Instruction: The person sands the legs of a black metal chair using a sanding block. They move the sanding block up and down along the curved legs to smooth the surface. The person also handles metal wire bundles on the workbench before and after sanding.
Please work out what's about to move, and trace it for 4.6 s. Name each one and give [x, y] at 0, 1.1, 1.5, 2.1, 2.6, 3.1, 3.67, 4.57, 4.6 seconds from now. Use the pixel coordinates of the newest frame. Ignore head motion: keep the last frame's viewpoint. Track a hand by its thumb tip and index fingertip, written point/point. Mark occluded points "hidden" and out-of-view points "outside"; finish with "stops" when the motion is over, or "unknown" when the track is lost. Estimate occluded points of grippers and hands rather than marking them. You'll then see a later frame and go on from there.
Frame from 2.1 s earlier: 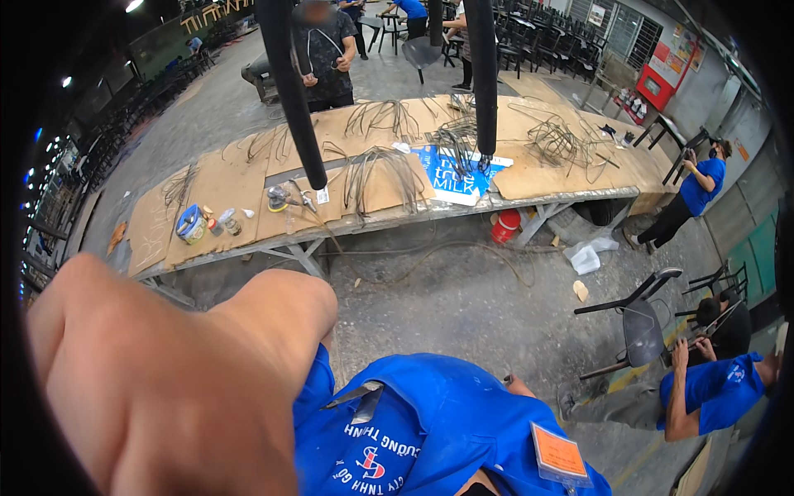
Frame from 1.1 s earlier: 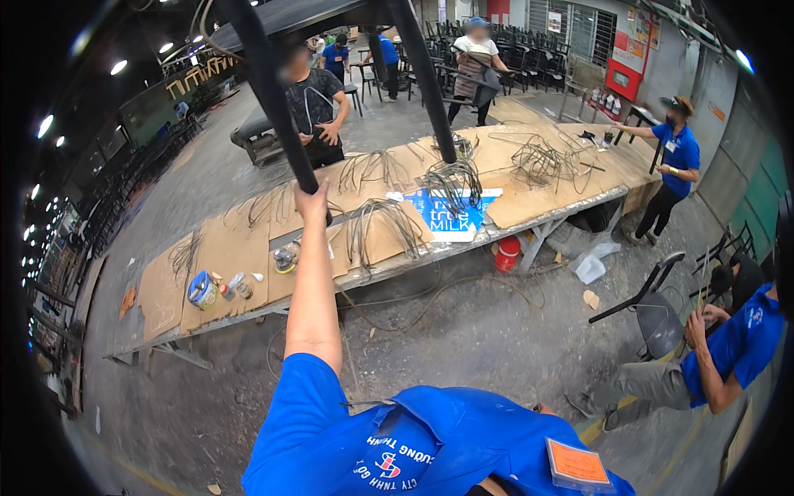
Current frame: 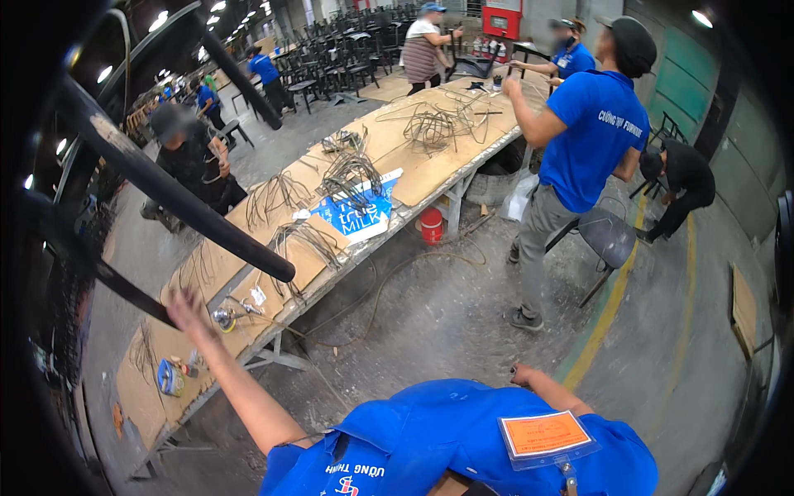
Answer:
black chair: [112, 161] [142, 178] [175, 153] stops
gray sandpaper piece: [514, 371] [523, 371] [536, 328] [536, 312] [491, 250] [443, 192] [380, 164] [369, 183] [370, 182]
left hand: [176, 295]/[171, 288] [193, 299]/[213, 271] [348, 278]/[352, 287] [374, 243]/[373, 248] [317, 211]/[320, 218] [324, 211]/[332, 215] [319, 219]/[329, 224] [337, 233]/[343, 235] [336, 233]/[341, 235]
right hand: [509, 382]/[511, 368] [513, 379]/[519, 371] [530, 335]/[533, 327] [532, 315]/[536, 308] [523, 286]/[529, 280] [439, 196]/[438, 192] [373, 167]/[374, 169] [371, 185]/[369, 180] [369, 186]/[368, 180]

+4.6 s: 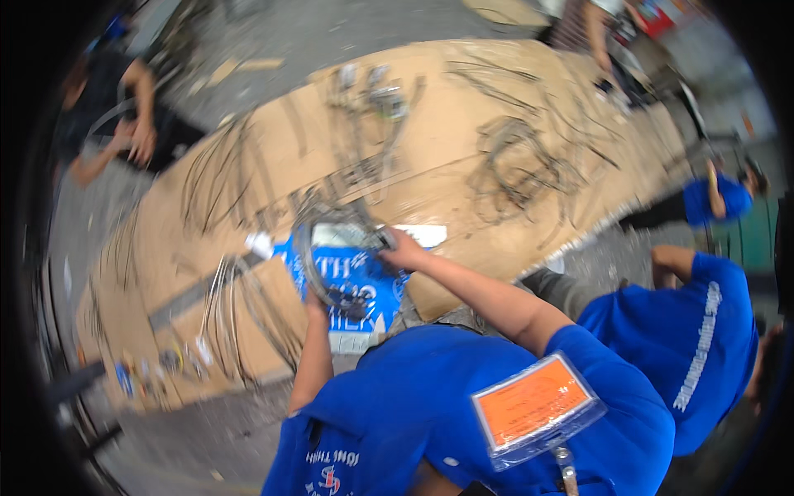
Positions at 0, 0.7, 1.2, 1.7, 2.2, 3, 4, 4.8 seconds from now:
gray sandpaper piece: [383, 239] [537, 247] [541, 244] [530, 247] [550, 210] [535, 276] [528, 267] [538, 230]
bent metal wire hook: hidden hidden hidden [528, 209] [512, 209] [539, 215] [500, 226] [495, 220]
left hand: [309, 282]/[317, 276] [265, 284]/[271, 284] [243, 271]/[245, 273] [240, 282]/[239, 283] [219, 273]/[216, 273] [323, 205]/[326, 189] [505, 213]/[504, 222] [493, 204]/[489, 198]
right hand: [379, 255]/[383, 226] [541, 227]/[551, 225] [537, 229]/[537, 226] [520, 251]/[522, 240] [552, 210]/[551, 202] [549, 251]/[547, 250] [532, 248]/[538, 245] [542, 212]/[540, 207]

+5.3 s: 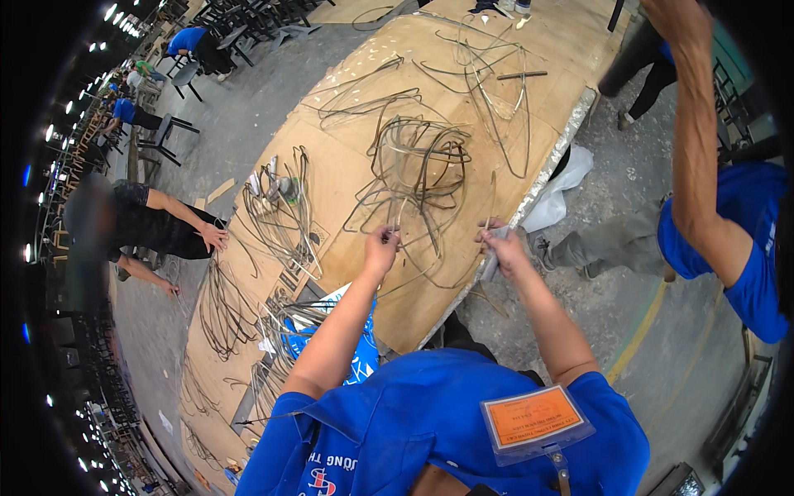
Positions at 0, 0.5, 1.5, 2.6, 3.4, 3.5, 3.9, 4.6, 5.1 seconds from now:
gray sandpaper piece: [493, 252] [476, 250] [491, 249] [398, 271] [329, 308] [335, 310] hidden hidden hidden
bent metal wire hook: [428, 254] [415, 245] [415, 257] [358, 280] [268, 323] [276, 319] [288, 315] [284, 319] [283, 321]
left hand: [397, 233]/[396, 228] [371, 235]/[371, 233] [381, 233]/[380, 234] [364, 315]/[370, 303] [277, 378]/[282, 373] [288, 374]/[294, 369] [311, 377]/[318, 376] [295, 374]/[301, 376] [276, 373]/[283, 375]
right hand: [481, 230]/[478, 224] [451, 229]/[440, 223] [457, 245]/[446, 241] [385, 282]/[362, 279] [306, 317]/[301, 297] [312, 313]/[308, 299] [332, 316]/[336, 313] [308, 309]/[313, 299] [315, 302]/[316, 294]

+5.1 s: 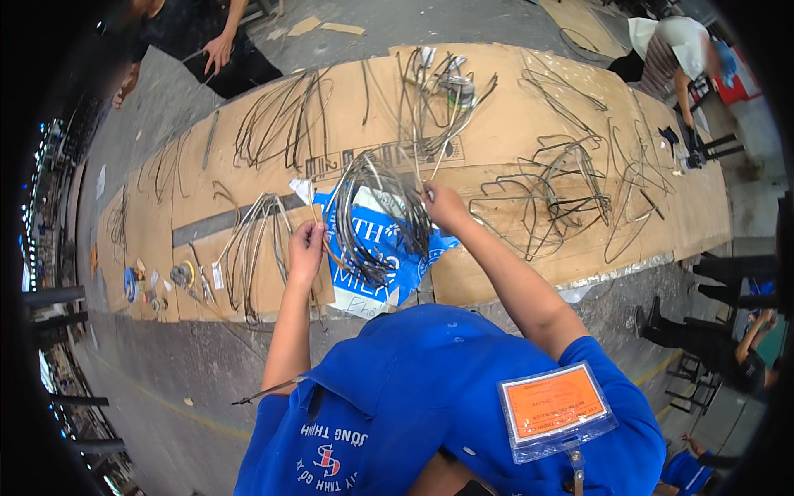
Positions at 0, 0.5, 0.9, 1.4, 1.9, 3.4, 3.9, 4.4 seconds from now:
gray sandpaper piece: hidden hidden hidden hidden hidden [541, 244] [593, 245] [590, 253]
bent metal wire hook: hidden hidden hidden hidden hidden [510, 217] [539, 216] [535, 226]
left hand: [322, 227]/[326, 235] [338, 255]/[337, 264] [342, 257]/[343, 263] [314, 218]/[316, 216] [329, 214]/[324, 205] [342, 200]/[335, 181] [418, 216]/[417, 195] [496, 233]/[491, 236]
right hand: [423, 200]/[426, 194] [431, 223]/[434, 209] [424, 227]/[439, 216] [409, 201]/[411, 177] [409, 181]/[406, 174] [543, 234]/[546, 229] [579, 221]/[587, 218] [583, 232]/[590, 231]

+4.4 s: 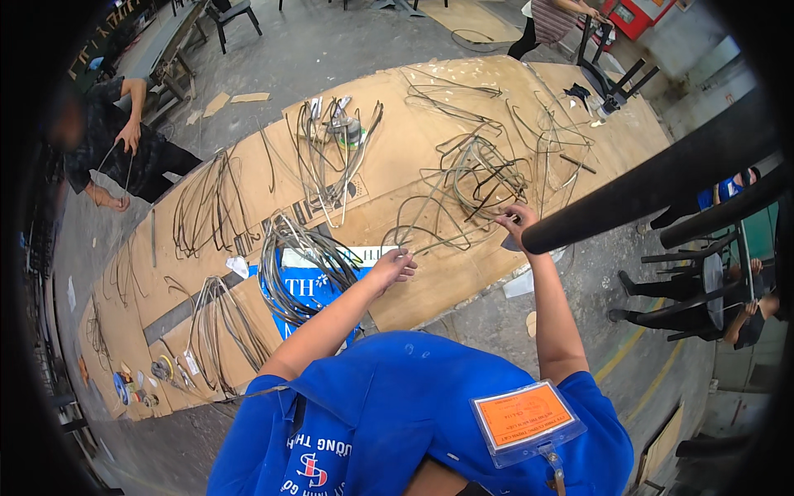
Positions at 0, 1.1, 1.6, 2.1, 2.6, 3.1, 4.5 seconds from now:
gray sandpaper piece: [511, 238] [520, 244] [416, 274] [359, 284] [364, 279] [343, 267] hidden
bent metal wire hook: [447, 233] [435, 201] [405, 161] [298, 201] [255, 210] [282, 234] hidden
left hand: [410, 253]/[410, 257] [390, 255]/[373, 223] [403, 249]/[406, 227] [304, 257]/[314, 256] [243, 292]/[255, 289] [273, 297]/[281, 299] [289, 311]/[293, 315]
right hand: [496, 220]/[504, 216] [514, 208]/[514, 200] [420, 218]/[412, 229] [341, 287]/[326, 238] [328, 266]/[327, 250] [338, 260]/[340, 255] [349, 280]/[353, 274]

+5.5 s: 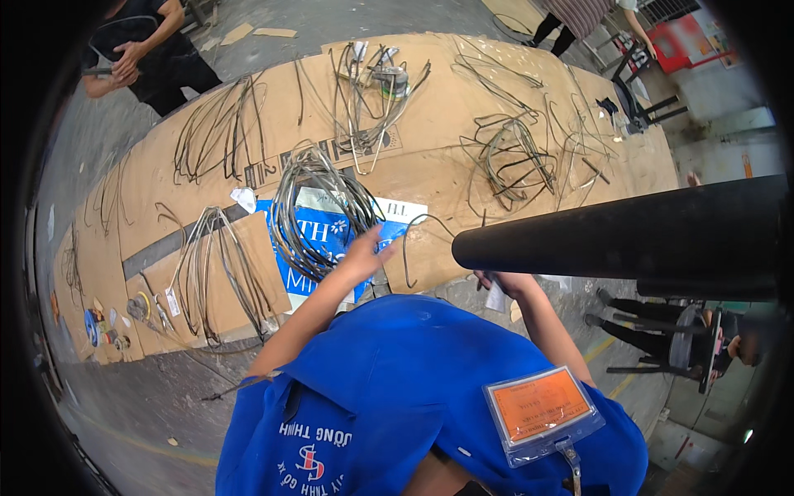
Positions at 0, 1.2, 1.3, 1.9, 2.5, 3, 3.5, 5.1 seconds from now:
black chair: [695, 248] [695, 248] [695, 248] [695, 248] [695, 248] [753, 175] [643, 238] [316, 448]
gray sandpaper piece: [496, 294] [380, 228] [379, 232] hidden hidden [479, 276] [514, 312] [495, 358]
bent metal wire hook: [434, 229] [314, 184] [313, 183] hidden hidden hidden hidden hidden
left hand: [390, 247]/[379, 227] [280, 250]/[283, 239] [288, 254]/[294, 248] [294, 213]/[275, 200] [298, 202]/[272, 182] [484, 305]/[521, 201] [523, 338]/[529, 282] [381, 394]/[307, 345]
right hand: [477, 263]/[479, 262] [375, 226]/[375, 223] [376, 231]/[377, 227] [368, 211]/[356, 185] [398, 234]/[399, 213] [482, 274]/[477, 257] [507, 305]/[510, 292] [494, 350]/[489, 348]

